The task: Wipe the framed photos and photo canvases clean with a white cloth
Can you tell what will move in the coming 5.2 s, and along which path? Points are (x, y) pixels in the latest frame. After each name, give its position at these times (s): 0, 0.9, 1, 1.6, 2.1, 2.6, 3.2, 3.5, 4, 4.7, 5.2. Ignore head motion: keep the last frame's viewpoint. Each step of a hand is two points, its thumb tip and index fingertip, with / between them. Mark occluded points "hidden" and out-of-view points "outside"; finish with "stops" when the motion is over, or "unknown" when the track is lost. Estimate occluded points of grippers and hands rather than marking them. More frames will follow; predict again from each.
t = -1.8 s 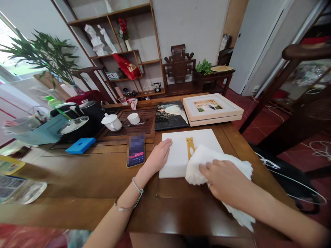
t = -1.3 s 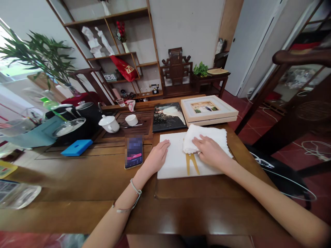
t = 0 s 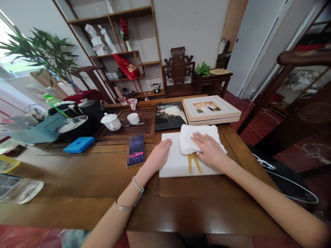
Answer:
white cloth: (201, 139) (187, 152) (187, 152) (189, 149) (187, 152) (188, 151) (194, 144) (186, 168) (195, 148) (196, 148) (188, 166)
right hand: (200, 151)/(190, 139) (197, 164)/(181, 155) (197, 165)/(181, 154) (199, 161)/(182, 153) (196, 165)/(180, 155) (194, 165)/(180, 155) (196, 160)/(183, 150) (191, 183)/(179, 176) (193, 162)/(183, 152) (198, 160)/(190, 157) (192, 178)/(186, 175)

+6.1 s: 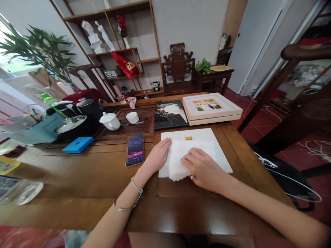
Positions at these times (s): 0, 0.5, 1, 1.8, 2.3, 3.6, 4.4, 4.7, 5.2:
white cloth: (191, 158) (192, 172) (212, 146) (207, 139) (201, 158) (217, 149) (189, 168) (185, 157) (184, 141)
left hand: (168, 149)/(173, 142) (168, 148)/(173, 142) (168, 148)/(173, 142) (168, 148)/(173, 142) (168, 148)/(173, 142) (168, 148)/(173, 142) (166, 150)/(173, 143) (161, 143)/(168, 140) (166, 148)/(169, 146)
right hand: (193, 171)/(185, 167) (187, 189)/(178, 172) (209, 155)/(201, 151) (205, 148)/(196, 141) (197, 169)/(187, 162) (216, 158)/(204, 153) (187, 181)/(176, 167) (182, 171)/(174, 158) (187, 147)/(180, 145)

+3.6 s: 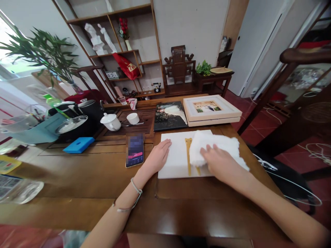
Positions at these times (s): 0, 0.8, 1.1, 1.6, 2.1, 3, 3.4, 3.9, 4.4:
white cloth: (216, 151) (188, 170) (184, 158) (184, 143) (192, 134) (208, 139) (188, 161) (212, 160) (203, 145)
left hand: (168, 149)/(173, 144) (166, 152)/(173, 144) (161, 144)/(168, 141) (166, 149)/(169, 148) (167, 149)/(169, 150) (167, 149)/(171, 145) (164, 151)/(170, 146) (167, 149)/(170, 145) (166, 149)/(165, 142)
right hand: (215, 160)/(204, 155) (187, 183)/(176, 169) (181, 172)/(174, 159) (186, 148)/(180, 146) (190, 141)/(183, 140) (206, 150)/(196, 141) (195, 174)/(180, 168) (210, 168)/(199, 165) (203, 157)/(190, 148)

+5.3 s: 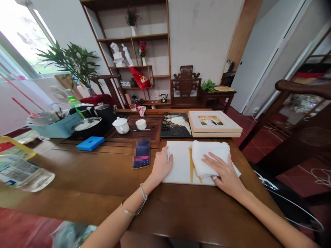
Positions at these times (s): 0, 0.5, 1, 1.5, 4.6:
white cloth: (212, 158) (211, 155) (196, 164) (191, 169) (221, 166)
white photo canvas with couple close-up: (196, 162) (197, 161) (200, 163) (197, 166) (156, 183)
left hand: (171, 157)/(169, 148) (175, 150)/(175, 149) (177, 152)/(176, 156) (174, 153)/(173, 154) (139, 200)/(140, 192)
right hand: (219, 174)/(202, 159) (218, 172)/(206, 157) (208, 181)/(188, 166) (208, 187)/(186, 176) (223, 185)/(210, 167)

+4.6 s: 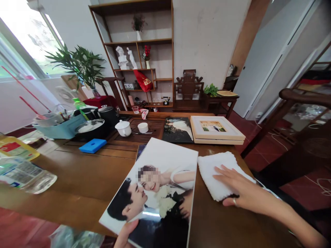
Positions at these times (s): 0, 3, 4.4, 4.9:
white cloth: (222, 174) (215, 177) (222, 172) (243, 166)
white photo canvas with couple close-up: (156, 192) (177, 132) stops
dark wedding photo canvas: (178, 130) hidden hidden (176, 204)
left hand: (139, 208)/(140, 200) (178, 137)/(174, 134) unknown

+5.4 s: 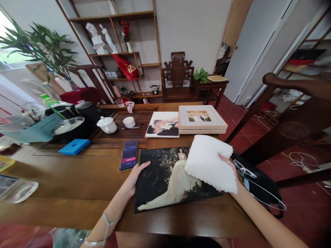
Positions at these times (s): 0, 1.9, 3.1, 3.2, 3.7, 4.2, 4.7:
white cloth: (211, 163) (218, 162) (213, 153) (211, 153) (221, 148) (204, 148) (203, 152)
right hand: (218, 155)/(209, 158) (222, 154)/(216, 154) (220, 152)/(213, 149) (219, 151)/(212, 149) (227, 152)/(230, 145) (203, 163)/(194, 153) (203, 169)/(190, 154)

